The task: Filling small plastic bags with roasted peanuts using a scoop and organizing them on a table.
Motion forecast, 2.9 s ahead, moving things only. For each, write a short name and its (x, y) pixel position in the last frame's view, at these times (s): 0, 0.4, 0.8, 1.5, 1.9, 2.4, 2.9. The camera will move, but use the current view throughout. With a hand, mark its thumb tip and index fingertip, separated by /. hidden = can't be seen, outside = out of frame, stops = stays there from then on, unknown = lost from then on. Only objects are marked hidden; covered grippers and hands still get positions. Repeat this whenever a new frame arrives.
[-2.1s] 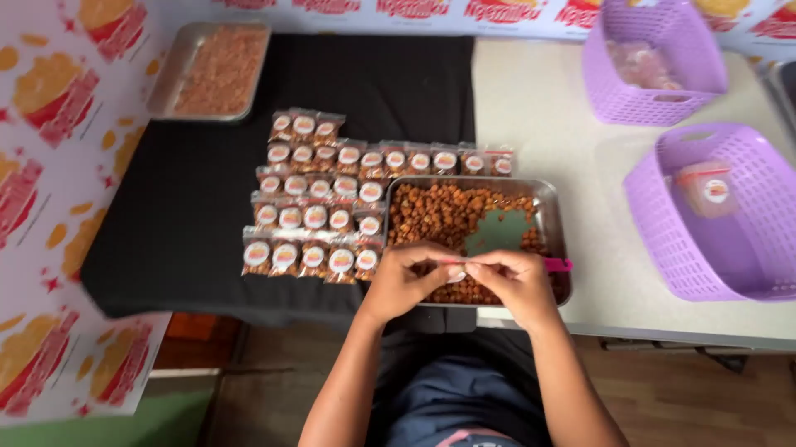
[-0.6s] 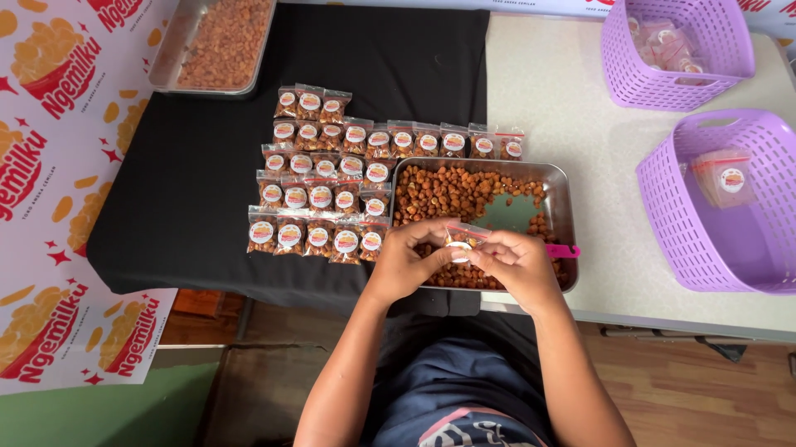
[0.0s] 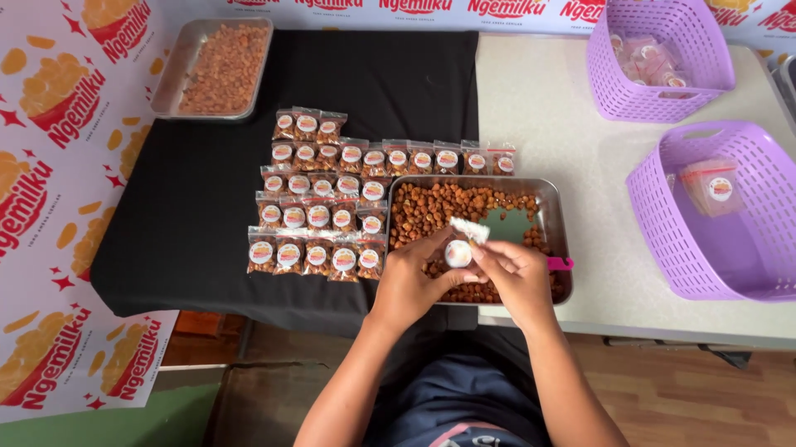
small labeled bag filled with peanuts: (461, 247) (383, 137) (361, 123) (355, 128) stops
left hand: (475, 271)/(450, 225) (394, 153)/(383, 146) (370, 130)/(350, 136) (292, 182)/(297, 216) (382, 356)/(363, 342) (377, 354)/(358, 348) (435, 425)/(417, 400)

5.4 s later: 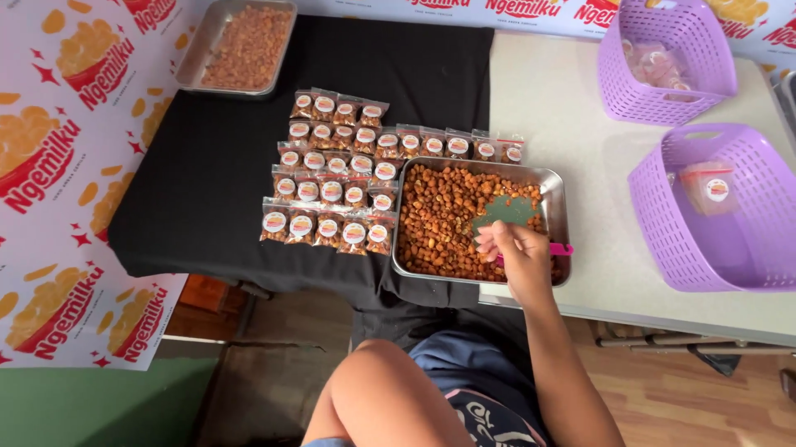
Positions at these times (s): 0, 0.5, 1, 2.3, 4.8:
right hand: (499, 224)/(482, 230) (500, 228)/(483, 233) (500, 227)/(482, 235) (492, 230)/(478, 237) (704, 189)/(723, 197)

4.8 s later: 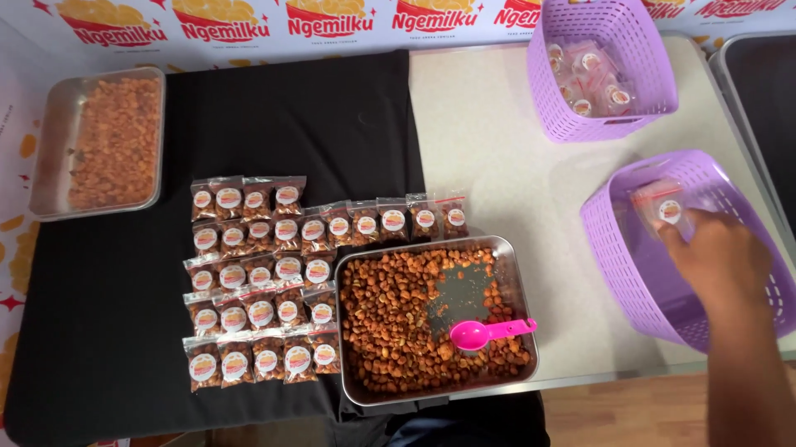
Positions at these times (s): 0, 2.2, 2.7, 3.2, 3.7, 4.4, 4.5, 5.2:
small clear zip bag with round label: (668, 210) (659, 202) (574, 285) (422, 324) (427, 324) (421, 344) (420, 342) (417, 365)
right hand: (661, 225)/(681, 225) (674, 207)/(682, 226) (578, 302)/(571, 288) (447, 336)/(444, 327) (446, 336)/(453, 306) (424, 365)/(413, 353) (422, 373)/(413, 351) (434, 416)/(408, 363)

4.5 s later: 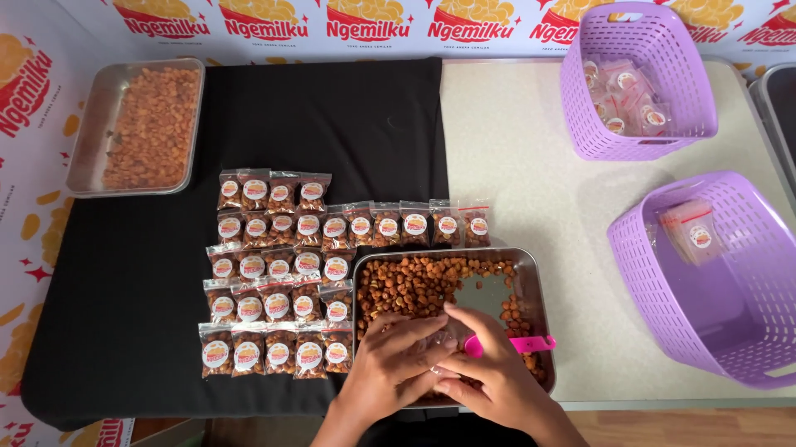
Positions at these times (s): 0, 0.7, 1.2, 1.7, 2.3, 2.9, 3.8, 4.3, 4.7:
small clear zip bag with round label: (438, 350) (433, 372) (430, 367) (423, 377) (422, 377) (421, 380) (418, 367) (413, 360) (412, 359)
pink plastic scoop: (514, 344) (514, 344) (514, 344) (514, 344) (514, 344) (514, 344) (514, 344) (503, 348) (511, 323)
left hand: (444, 367)/(450, 345) (446, 398)/(450, 338) (442, 390)/(447, 328) (439, 405)/(444, 348) (437, 405)/(442, 352) (438, 402)/(440, 359) (440, 389)/(424, 338) (433, 380)/(411, 327) (433, 379)/(409, 326)
right hand: (437, 383)/(429, 359) (448, 426)/(423, 371) (435, 409)/(428, 376) (433, 413)/(424, 375) (432, 412)/(427, 382) (436, 407)/(429, 377) (481, 381)/(480, 378) (535, 355)/(532, 334) (533, 337)/(540, 321)

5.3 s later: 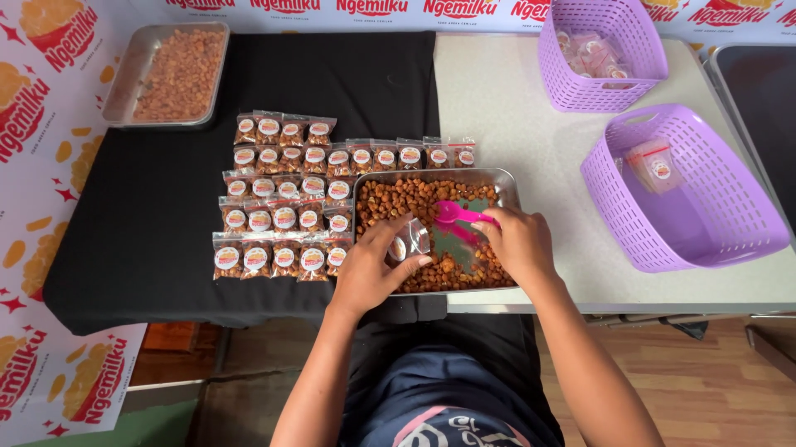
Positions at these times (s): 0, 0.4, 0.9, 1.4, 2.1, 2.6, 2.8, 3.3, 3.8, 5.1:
small clear zip bag with round label: (408, 241) (406, 242) (405, 243) (401, 243) (399, 245) (398, 244) (397, 241) (354, 223) (384, 233) (388, 236)
pink plastic scoop: (461, 215) (462, 222) (463, 222) (461, 224) (443, 237) (435, 238) (439, 233) (459, 230) (484, 224) (476, 201)
left hand: (426, 258)/(408, 214) (424, 260)/(410, 216) (424, 263)/(410, 219) (420, 259)/(405, 220) (421, 259)/(408, 222) (422, 259)/(408, 222) (415, 253)/(406, 220) (348, 221)/(367, 208) (404, 247)/(387, 214) (408, 248)/(393, 211)
right hand: (476, 225)/(483, 217) (475, 236)/(483, 227) (477, 234)/(485, 224) (484, 240)/(491, 229) (463, 252)/(470, 238) (459, 254)/(454, 244) (466, 251)/(464, 239) (480, 243)/(485, 227) (498, 234)/(503, 219) (500, 207)/(501, 199)

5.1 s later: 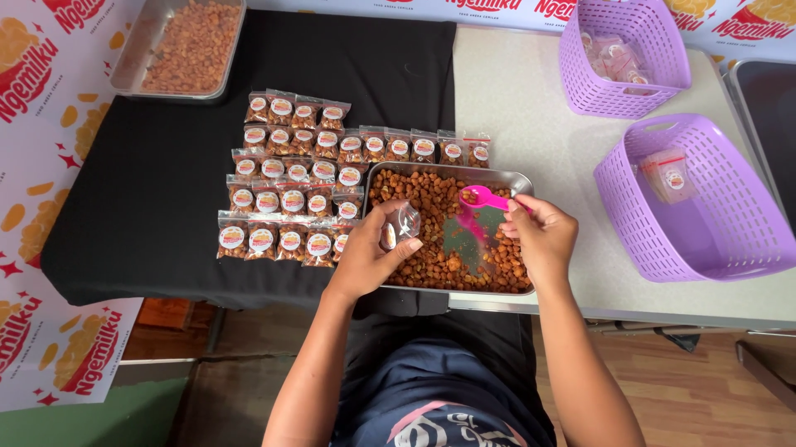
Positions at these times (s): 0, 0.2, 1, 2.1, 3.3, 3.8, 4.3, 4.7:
small clear zip bag with round label: (399, 227) (401, 228) (399, 227) (397, 227) (373, 219) (380, 216) (388, 220) (382, 226)
pink plastic scoop: (488, 199) (480, 205) (447, 222) (421, 228) (471, 220) (482, 223) (476, 221) (467, 221)
left hand: (419, 241)/(405, 202) (419, 243)/(408, 205) (418, 244)/(405, 206) (420, 244)/(404, 203) (362, 221)/(393, 204) (389, 225)/(387, 198) (396, 228)/(392, 201) (392, 240)/(394, 210)
right hand: (513, 206)/(514, 198) (506, 216)/(508, 207) (474, 242)/(474, 222) (439, 262)/(426, 254) (480, 241)/(482, 229) (491, 239)/(498, 225) (479, 241)/(482, 226) (479, 250)/(473, 230)

